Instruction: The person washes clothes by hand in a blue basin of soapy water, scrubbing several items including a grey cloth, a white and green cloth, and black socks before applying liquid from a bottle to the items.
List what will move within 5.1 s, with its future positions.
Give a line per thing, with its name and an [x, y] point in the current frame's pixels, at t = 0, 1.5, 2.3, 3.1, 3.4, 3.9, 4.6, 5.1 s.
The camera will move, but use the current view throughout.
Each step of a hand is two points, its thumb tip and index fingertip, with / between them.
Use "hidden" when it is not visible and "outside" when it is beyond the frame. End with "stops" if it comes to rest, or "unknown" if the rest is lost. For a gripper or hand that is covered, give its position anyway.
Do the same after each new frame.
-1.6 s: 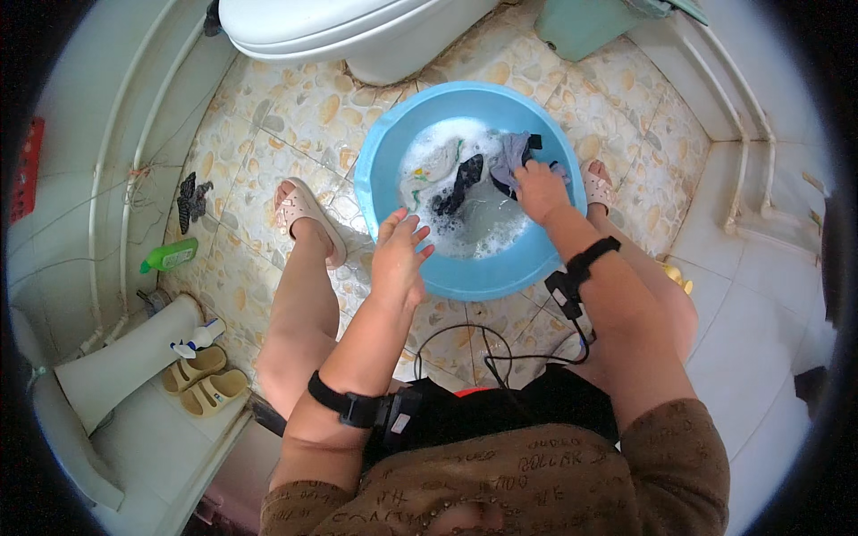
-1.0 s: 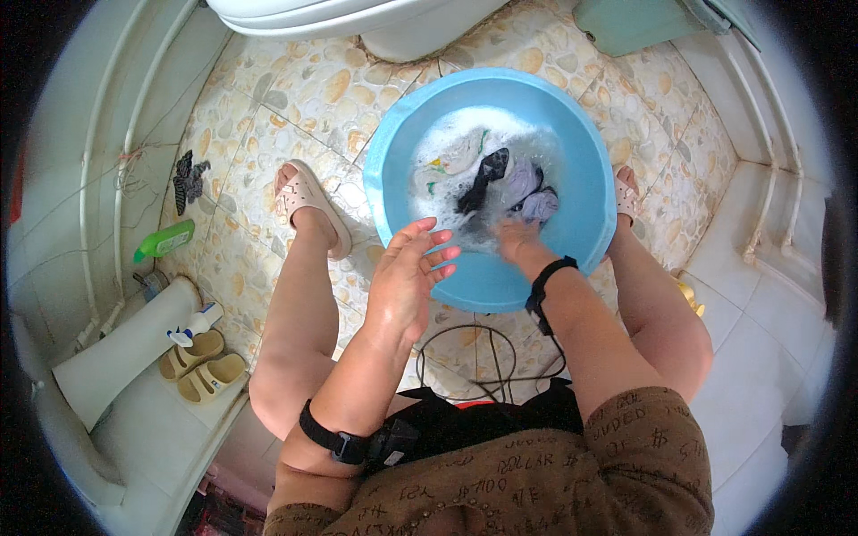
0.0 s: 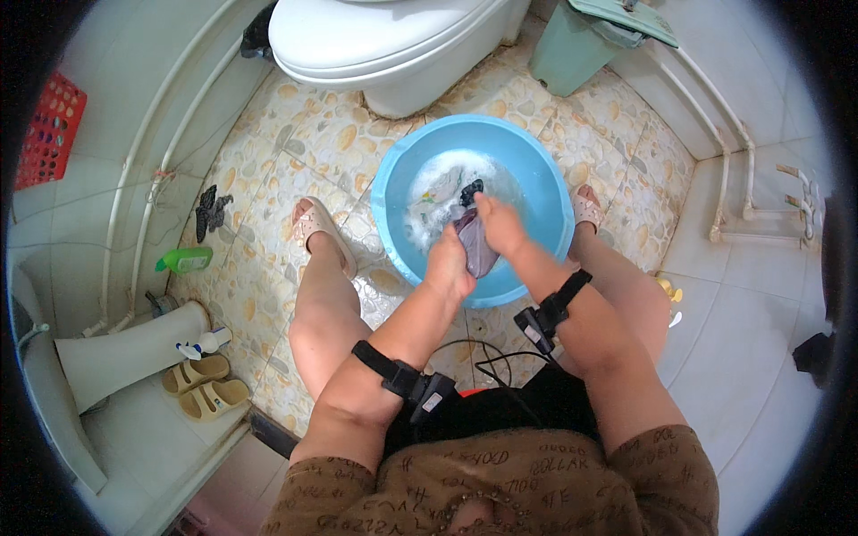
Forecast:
grey-purple garment with black trim: [475, 241] [466, 248] [453, 247] [451, 237] [443, 220] [474, 242] [483, 237] [483, 256]
left hand: [452, 218]/[474, 211] [444, 207]/[476, 212] [441, 219]/[460, 219] [441, 202]/[467, 206] [453, 215]/[460, 212] [442, 199]/[447, 200] [410, 222]/[393, 218] [406, 227]/[404, 227]
right hand: [481, 191]/[480, 201] [482, 195]/[458, 212] [442, 228]/[454, 233] [457, 212]/[457, 195] [463, 209]/[460, 210] [488, 193]/[476, 200] [517, 207]/[519, 199] [487, 247]/[482, 224]

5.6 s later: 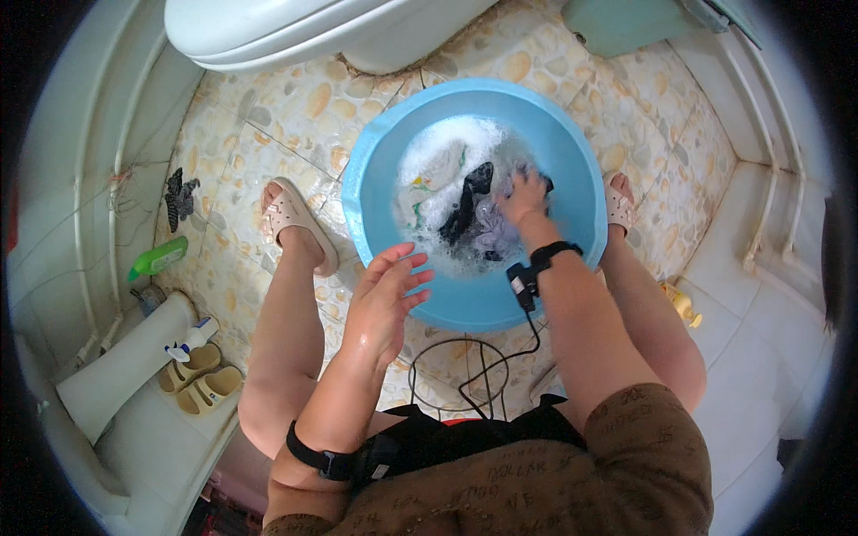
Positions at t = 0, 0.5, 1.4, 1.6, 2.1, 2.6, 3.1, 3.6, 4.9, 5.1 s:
grey-purple garment with black trim: [501, 221] [465, 266] [460, 263] [470, 238] [480, 289] [479, 227] hidden hidden hidden hidden
black sock: [469, 198] [469, 198] [469, 198] [469, 198] [469, 198] [469, 198] [469, 198] [469, 198] [448, 244] [451, 262]
left hand: [411, 256]/[413, 245] [431, 222]/[452, 222] [430, 216]/[464, 206] [435, 224]/[454, 211] [484, 261]/[474, 260] [423, 205]/[466, 202] [427, 216]/[442, 208] [382, 220]/[394, 205] [414, 233]/[409, 236] [420, 214]/[429, 214]
right hand: [502, 195]/[511, 180] [466, 267]/[459, 253] [468, 263]/[473, 215] [471, 241]/[471, 212] [481, 246]/[457, 259] [498, 236]/[495, 209] unknown

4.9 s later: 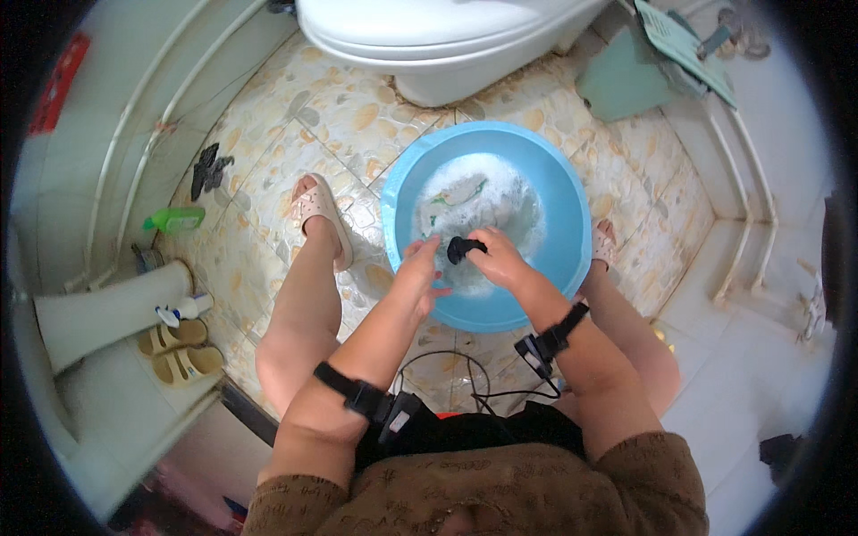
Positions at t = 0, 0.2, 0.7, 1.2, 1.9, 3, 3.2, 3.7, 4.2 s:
black sock: [463, 249] [471, 253] [501, 271] [518, 248] [524, 252] [474, 244] [483, 283] [519, 222] [478, 285]
left hand: [440, 230]/[429, 238] [450, 214]/[452, 222] [476, 221]/[490, 239] [504, 252]/[505, 225] [515, 277]/[517, 231] [469, 228]/[485, 234] [468, 232]/[489, 237] [494, 217]/[520, 249] [493, 310]/[492, 302]
right hand: [471, 254]/[473, 243] [457, 297]/[472, 291] [496, 243]/[499, 243] [552, 219]/[545, 219] [543, 229]/[525, 230] [467, 262]/[476, 264] [483, 244]/[482, 250] [505, 234]/[510, 235] [494, 287]/[467, 264]

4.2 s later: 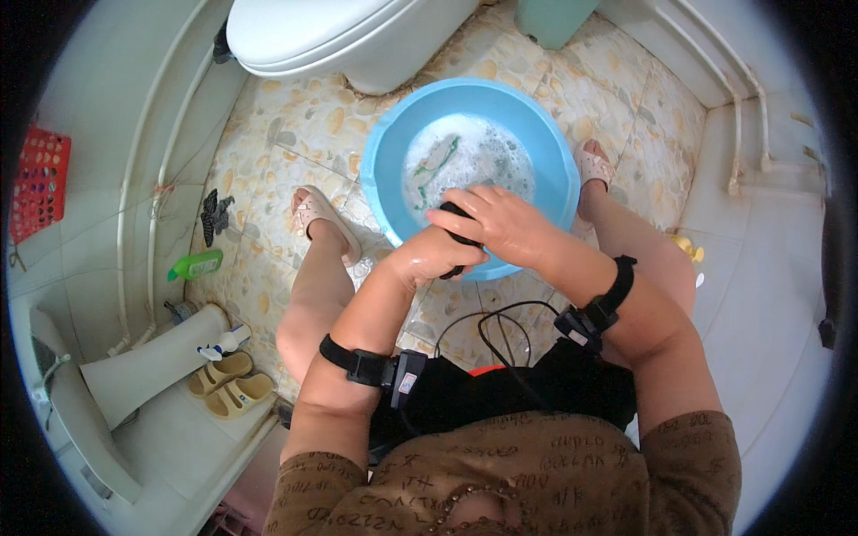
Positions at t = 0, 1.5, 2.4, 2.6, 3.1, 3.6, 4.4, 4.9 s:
black sock: [459, 228] outside hidden hidden hidden hidden hidden hidden
white cloth with green trim: [436, 158] [436, 158] [436, 158] [437, 181] [466, 187] [487, 135] [475, 170] [469, 181]
left hand: [483, 247]/[481, 240] [444, 181]/[430, 168] [339, 198]/[358, 207] [357, 201]/[362, 204] [398, 188]/[399, 188] [474, 179]/[467, 153] [416, 144]/[429, 147] [467, 172]/[473, 159]
right hand: [475, 225]/[437, 209] outside [464, 151]/[456, 143] [455, 155]/[437, 145] [467, 185]/[478, 182] [507, 132]/[493, 99] [513, 145]/[519, 134] [500, 162]/[503, 138]

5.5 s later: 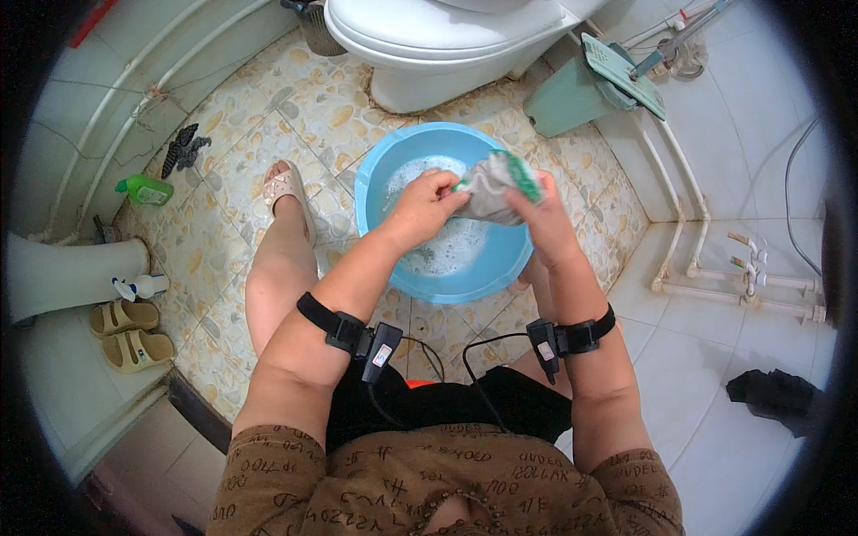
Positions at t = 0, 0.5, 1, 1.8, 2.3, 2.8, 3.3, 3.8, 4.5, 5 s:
white cloth with green trim: [496, 188] [534, 184] [490, 191] [500, 198] [515, 173] [472, 207] [461, 209] [455, 221] [494, 224] [489, 203]
left hand: [471, 193]/[468, 187] [484, 245]/[494, 201] [462, 199]/[456, 171] [454, 205]/[448, 199] [496, 201]/[500, 190] [440, 182]/[468, 200] [430, 212]/[446, 212] [436, 216]/[448, 220] [450, 225]/[448, 209] [444, 198]/[465, 208]
right hand: [501, 194]/[510, 169] [583, 156]/[588, 130] [495, 218]/[513, 173] [507, 192]/[501, 194] [470, 203]/[497, 160] [440, 244]/[442, 218] [436, 235]/[442, 223] [445, 227]/[447, 219] [502, 180]/[485, 186] [429, 240]/[434, 230]

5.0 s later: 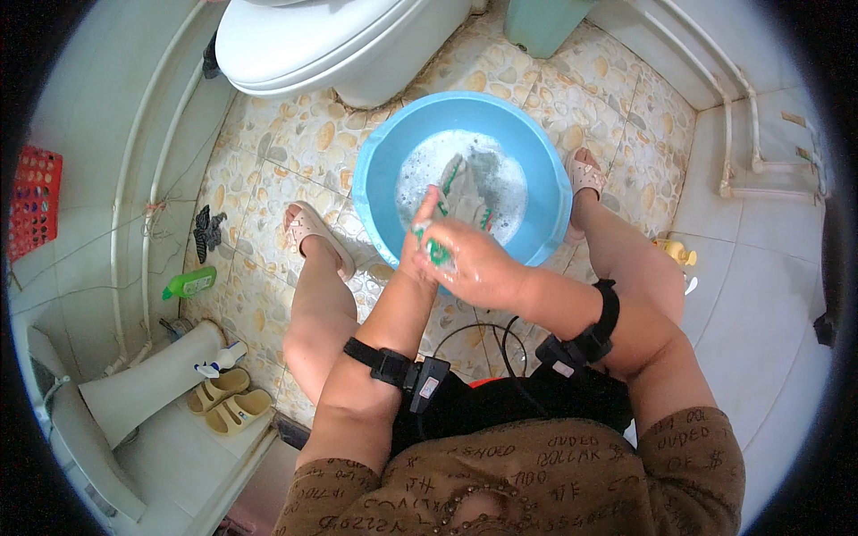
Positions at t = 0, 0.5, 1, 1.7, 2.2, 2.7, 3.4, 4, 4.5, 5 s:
white cloth with green trim: [453, 214] [444, 216] [465, 202] [477, 244] [454, 219] [433, 231] [464, 216] [436, 212] [467, 189] [462, 219]
left hand: [441, 191]/[471, 191] [433, 214]/[447, 211] [437, 201]/[451, 195] [462, 222]/[480, 194] [437, 186]/[474, 187] [433, 215]/[449, 207] [435, 196]/[461, 196] [437, 214]/[451, 209] [487, 226]/[481, 192] [430, 191]/[454, 189]
right hand: [425, 261]/[428, 246] [431, 238]/[436, 225] [474, 163]/[475, 170] [483, 166]/[490, 157] [430, 281]/[421, 238] [436, 255]/[441, 222] [456, 210]/[455, 204] [438, 240]/[447, 237] [472, 178]/[462, 172] [444, 236]/[454, 222]

